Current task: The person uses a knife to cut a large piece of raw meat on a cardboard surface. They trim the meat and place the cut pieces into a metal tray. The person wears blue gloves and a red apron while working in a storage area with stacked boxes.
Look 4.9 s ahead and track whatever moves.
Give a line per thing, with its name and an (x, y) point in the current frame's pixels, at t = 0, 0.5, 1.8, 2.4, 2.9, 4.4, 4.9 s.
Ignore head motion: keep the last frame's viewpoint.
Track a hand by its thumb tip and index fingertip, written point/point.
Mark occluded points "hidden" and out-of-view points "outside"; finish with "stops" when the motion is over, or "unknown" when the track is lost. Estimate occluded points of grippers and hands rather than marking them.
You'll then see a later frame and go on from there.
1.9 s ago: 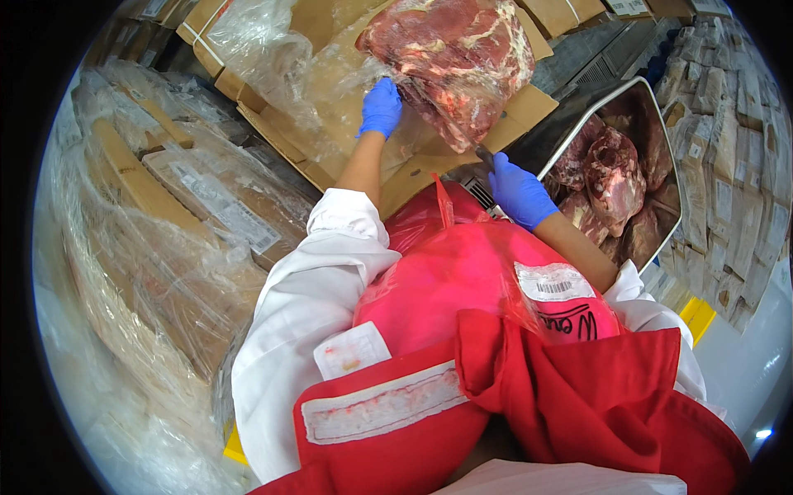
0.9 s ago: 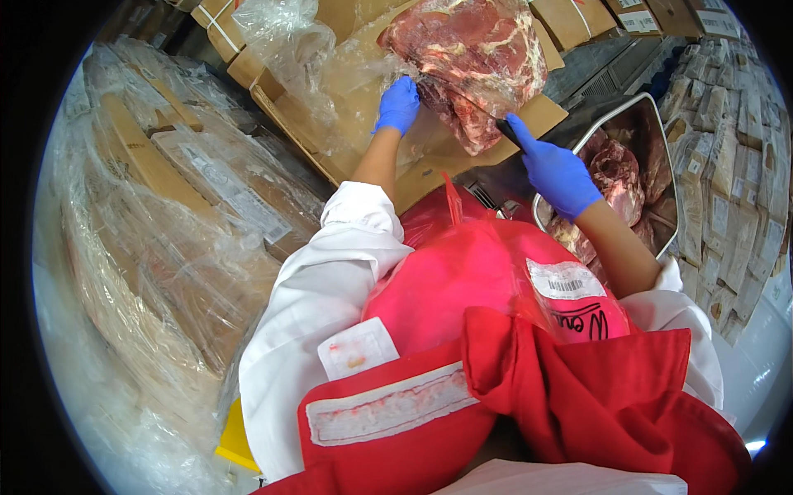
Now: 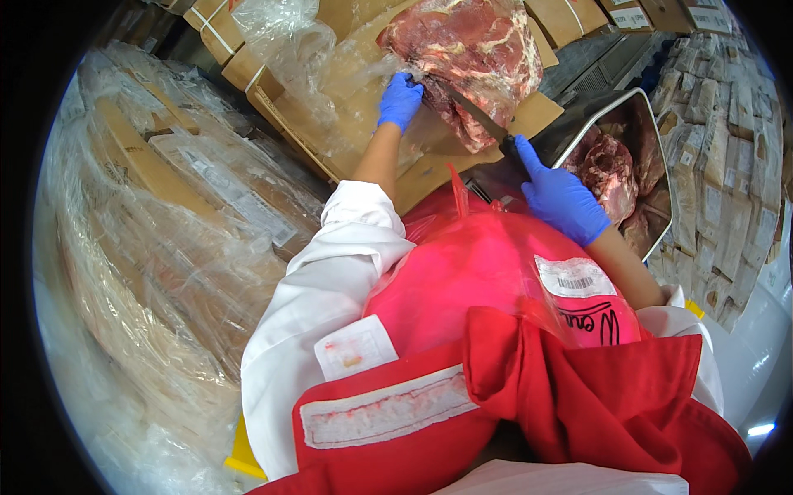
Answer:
right hand: (527, 187)/(521, 135) (540, 156)/(514, 111) (562, 147)/(516, 106) (562, 62)/(491, 62) (566, 150)/(519, 115) (517, 196)/(505, 144) (574, 140)/(526, 91)

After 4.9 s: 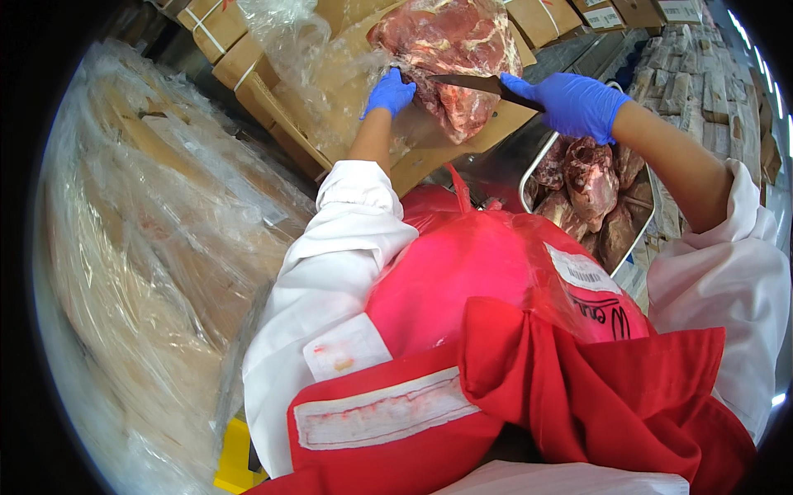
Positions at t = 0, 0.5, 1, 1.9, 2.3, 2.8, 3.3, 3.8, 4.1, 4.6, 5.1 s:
left hand: (412, 84)/(391, 67) (407, 85)/(386, 69) (411, 85)/(391, 69) (408, 85)/(390, 70) (406, 88)/(387, 71) (407, 84)/(386, 70) (408, 87)/(384, 75) (417, 92)/(384, 81) (416, 93)/(384, 80) (418, 96)/(389, 81) (400, 60)/(394, 50)
right hand: (554, 117)/(506, 74) (521, 164)/(493, 117) (510, 123)/(506, 103) (532, 136)/(497, 85) (503, 173)/(485, 127) (526, 134)/(485, 91) (503, 156)/(480, 115) (505, 146)/(489, 104) (483, 159)/(473, 113) (496, 148)/(475, 106) (526, 164)/(507, 115)

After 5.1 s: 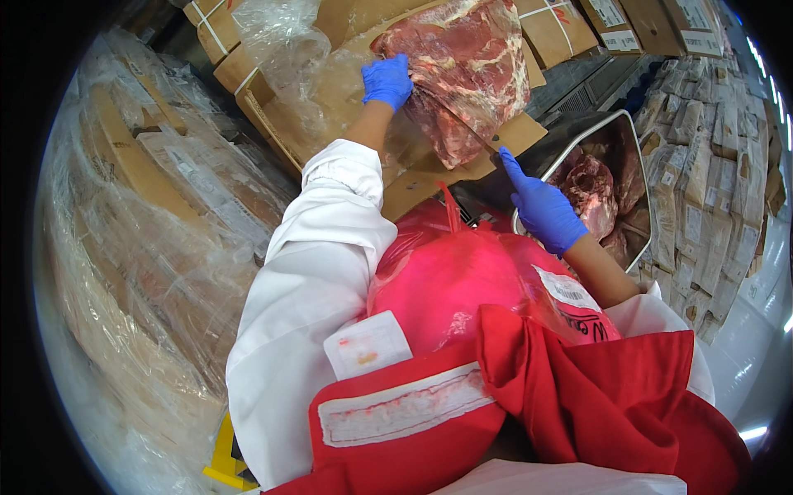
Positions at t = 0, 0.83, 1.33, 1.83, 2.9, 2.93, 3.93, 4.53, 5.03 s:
clear plastic wrap: (367, 99) (362, 105) (360, 114) stops
left hand: (404, 74)/(398, 62) (384, 80)/(382, 78) (436, 130)/(410, 119) (445, 134)/(410, 123) (447, 131)/(413, 120) (449, 132)/(416, 121) (449, 141)/(413, 129) (452, 142)/(418, 130) (446, 136)/(416, 128)
right hand: (519, 202)/(505, 150) (493, 197)/(488, 147) (486, 191)/(479, 143) (490, 173)/(471, 123) (465, 103)/(441, 89) (459, 108)/(434, 91) (511, 174)/(480, 131) (485, 189)/(471, 144) (419, 60)/(421, 49)

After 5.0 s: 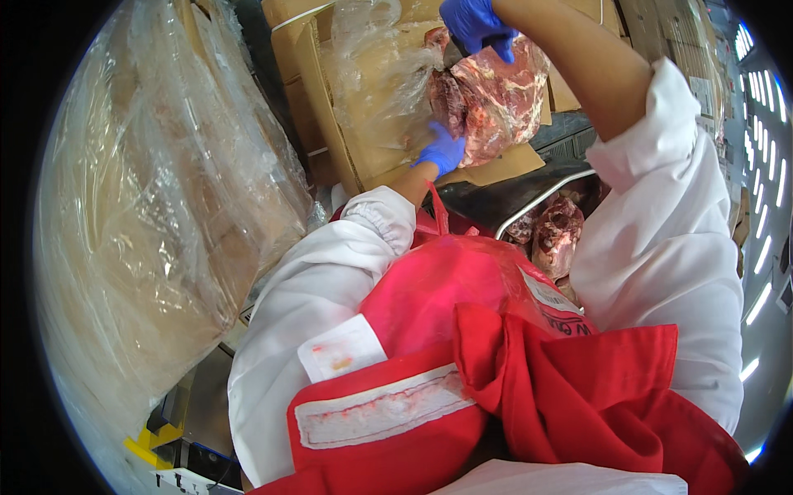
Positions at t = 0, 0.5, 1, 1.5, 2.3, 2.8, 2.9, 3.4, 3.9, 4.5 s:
large slab of raw meat: (488, 87) (482, 80) (479, 85) (477, 83) (471, 81) (465, 89) stops
clear plastic wrap: (396, 93) (386, 86) (391, 93) (399, 96) (384, 84) (387, 99) (384, 99) (374, 95) (382, 103) (381, 94)
left hand: (455, 136)/(425, 123) (427, 65)/(416, 44) (415, 68)/(404, 57) (407, 58)/(403, 57) (410, 67)/(405, 56) (404, 76)/(397, 79) (403, 73)/(397, 76) (386, 86)/(380, 88) (398, 82)/(391, 85) (393, 69)/(386, 71)
right hand: (473, 55)/(478, 47) (518, 169)/(518, 124) (490, 189)/(477, 164) (511, 171)/(488, 155) (525, 137)/(513, 116) (464, 45)/(458, 33) (468, 44)/(460, 31) (468, 44)/(459, 31) (465, 41)/(456, 29) (468, 30)/(466, 33)

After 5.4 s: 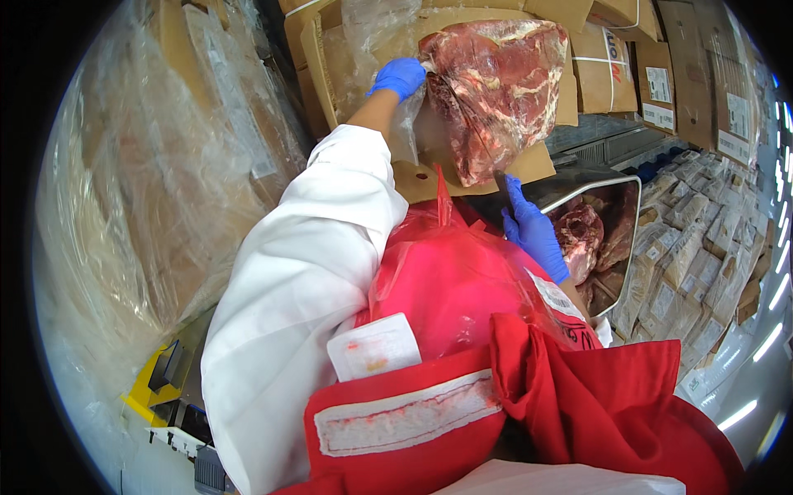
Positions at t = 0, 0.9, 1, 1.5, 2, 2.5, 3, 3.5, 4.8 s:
left hand: (417, 70)/(413, 72) (416, 75)/(412, 78) (416, 78)/(412, 78) (414, 88)/(408, 80) (411, 85)/(405, 80) (413, 88)/(407, 83) (415, 94)/(409, 89) (411, 90)/(406, 88) (408, 90)/(406, 87)
right hand: (508, 215)/(513, 172) (497, 211)/(494, 172) (499, 208)/(498, 172) (523, 170)/(509, 131) (500, 214)/(499, 174) (492, 212)/(495, 173) (492, 204)/(491, 163) (509, 195)/(508, 159) (498, 196)/(499, 158)

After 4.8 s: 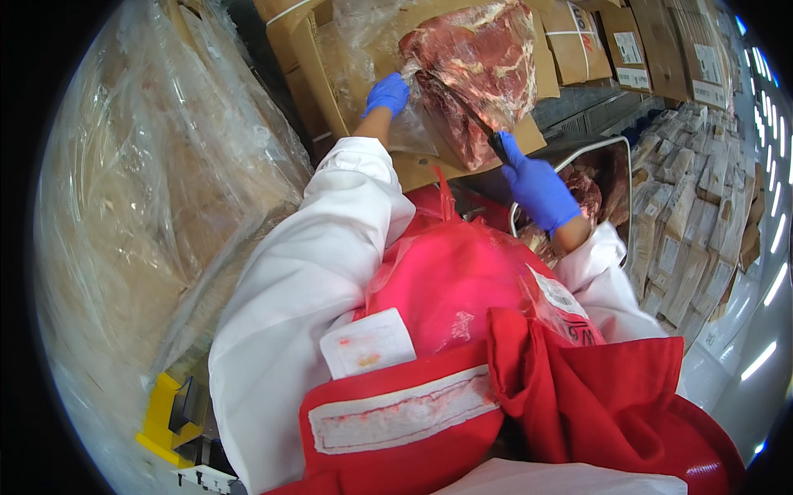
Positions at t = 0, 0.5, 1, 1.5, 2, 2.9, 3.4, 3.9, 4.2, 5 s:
right hand: (509, 169)/(505, 134) (493, 182)/(492, 143) (516, 177)/(502, 133) (509, 181)/(501, 146) (502, 178)/(498, 145) (513, 190)/(498, 140) (516, 181)/(504, 145) (510, 177)/(500, 133) (513, 196)/(499, 146) (518, 181)/(492, 129)

